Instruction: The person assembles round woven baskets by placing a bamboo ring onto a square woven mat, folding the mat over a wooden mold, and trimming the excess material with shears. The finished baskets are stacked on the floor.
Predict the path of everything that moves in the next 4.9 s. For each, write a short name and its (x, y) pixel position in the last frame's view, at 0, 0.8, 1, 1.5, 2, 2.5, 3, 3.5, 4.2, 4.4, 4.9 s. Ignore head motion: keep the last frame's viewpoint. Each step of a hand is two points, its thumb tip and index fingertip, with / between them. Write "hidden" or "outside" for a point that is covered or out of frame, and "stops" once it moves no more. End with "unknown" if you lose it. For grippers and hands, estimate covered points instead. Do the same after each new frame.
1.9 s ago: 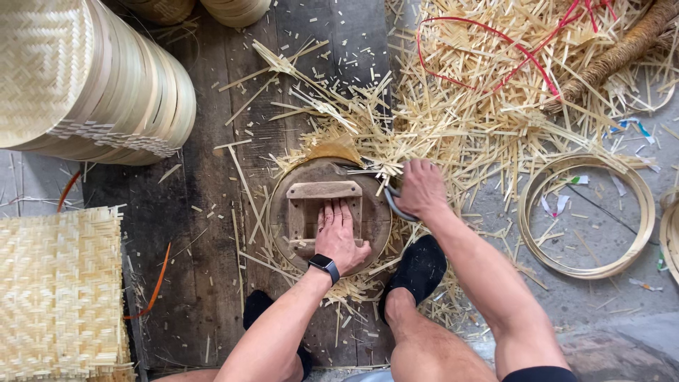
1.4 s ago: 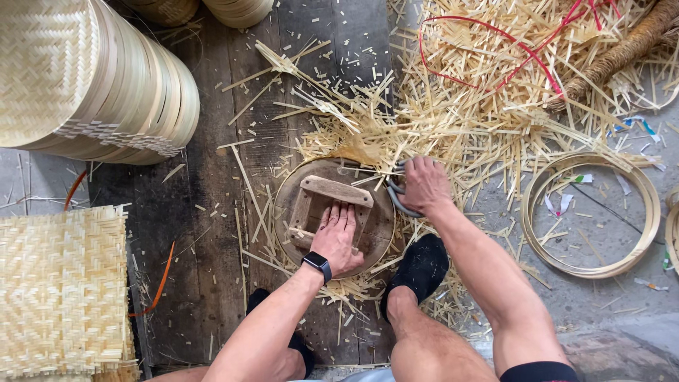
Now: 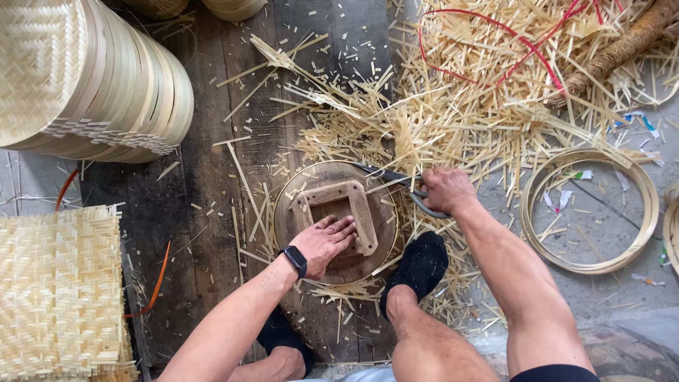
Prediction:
metal shears: (408, 185) (465, 164) (486, 229) (530, 54) (390, 144) (439, 181) (455, 192) (459, 185) stops
round wooden mold with square handle: (335, 222) (343, 219) (340, 213) (340, 213) (340, 213) (340, 213) (340, 213) (340, 213) (342, 208) (336, 211) (333, 206)
round woven bamboo basket: (335, 223) (343, 220) (339, 214) (339, 214) (339, 214) (339, 214) (339, 214) (341, 213) (342, 210) (336, 212) (333, 207)
bunch of bamboo trimmings: (451, 127) (451, 127) (451, 127) (514, 13) (489, 40) hidden hidden hidden hidden hidden hidden
left hand: (323, 266)/(353, 232) (333, 256)/(360, 232) (339, 257)/(360, 229) (348, 256)/(358, 230) (345, 252)/(354, 226) (252, 184)/(223, 200) (434, 118)/(427, 106) (355, 164)/(353, 160) (310, 162)/(303, 169) (288, 192)/(283, 191) (283, 218)/(283, 231)
right hand: (424, 192)/(434, 185) (463, 186)/(484, 180) (480, 247)/(494, 245) (515, 74)/(556, 71) (382, 158)/(405, 159) (435, 200)/(447, 195) (449, 218)/(465, 217) (390, 206)/(396, 204) (413, 191)/(411, 191) (393, 208)/(401, 203) (392, 209)/(398, 204)

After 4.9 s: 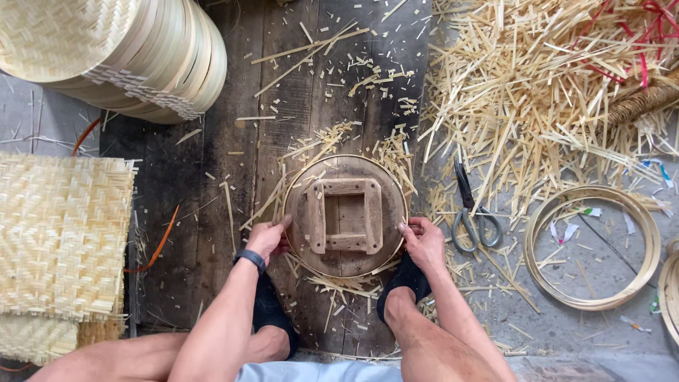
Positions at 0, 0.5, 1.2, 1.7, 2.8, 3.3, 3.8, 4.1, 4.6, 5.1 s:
round wooden mold with square handle: (345, 215) (350, 193) (356, 197) (395, 205) hidden hidden hidden hidden hidden hidden
round woven bamboo basket: (345, 216) (350, 194) (353, 198) (368, 173) (350, 186) (307, 66) outside outside (68, 18) (68, 18)
square woven bamboo mat: (59, 236) (59, 236) (59, 236) (59, 236) (59, 236) (59, 236) (59, 236) (59, 236) (77, 235) (57, 256)
left hand: (290, 215)/(288, 228) (317, 237)/(313, 242) (311, 219)/(304, 222) (324, 203)/(316, 177) (407, 239)/(405, 208) (268, 146)/(271, 137) (111, 80)/(117, 63) (109, 78)/(120, 56) (159, 236)/(99, 212) (52, 281)/(72, 292)
right hand: (401, 227)/(407, 223) (402, 225)/(404, 220) (385, 211)/(398, 193) (454, 191)/(409, 179) (415, 236)/(414, 239) (426, 237)/(424, 234) (430, 236)/(429, 234) (430, 235)/(431, 234) (435, 231)/(435, 231) (438, 228)/(436, 228)

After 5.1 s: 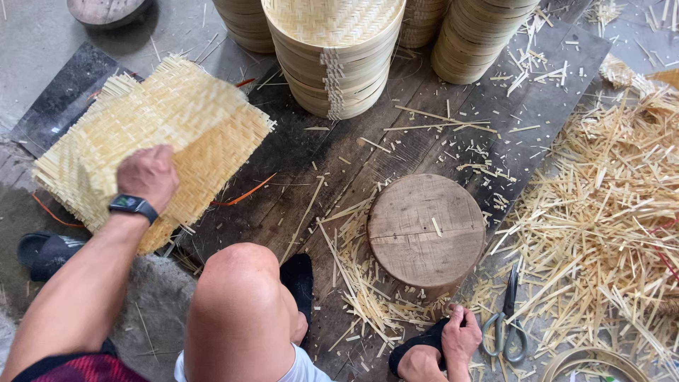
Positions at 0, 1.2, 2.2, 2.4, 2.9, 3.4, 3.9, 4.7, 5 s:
square woven bamboo mat: (154, 138) (412, 221) (420, 220) (419, 221) (394, 224) (433, 227) stops
thin bamboo ring: (594, 374) (594, 374) (594, 374) (594, 374) outside outside (565, 247) (497, 174) (496, 177)
left hand: (159, 154)/(162, 172) (364, 203)/(356, 196) (370, 201)/(360, 194) (372, 202)/(366, 192) (359, 207)/(356, 196) (407, 206)/(399, 163) (437, 166)/(453, 183) (385, 144)/(392, 165) (390, 137)/(393, 158)
right hand: (459, 306)/(454, 306) (450, 265)/(486, 267) (401, 252)/(421, 225) (408, 253)/(434, 229) outside outside (673, 304)/(677, 271) (536, 262)/(503, 270) (522, 272)/(493, 272)

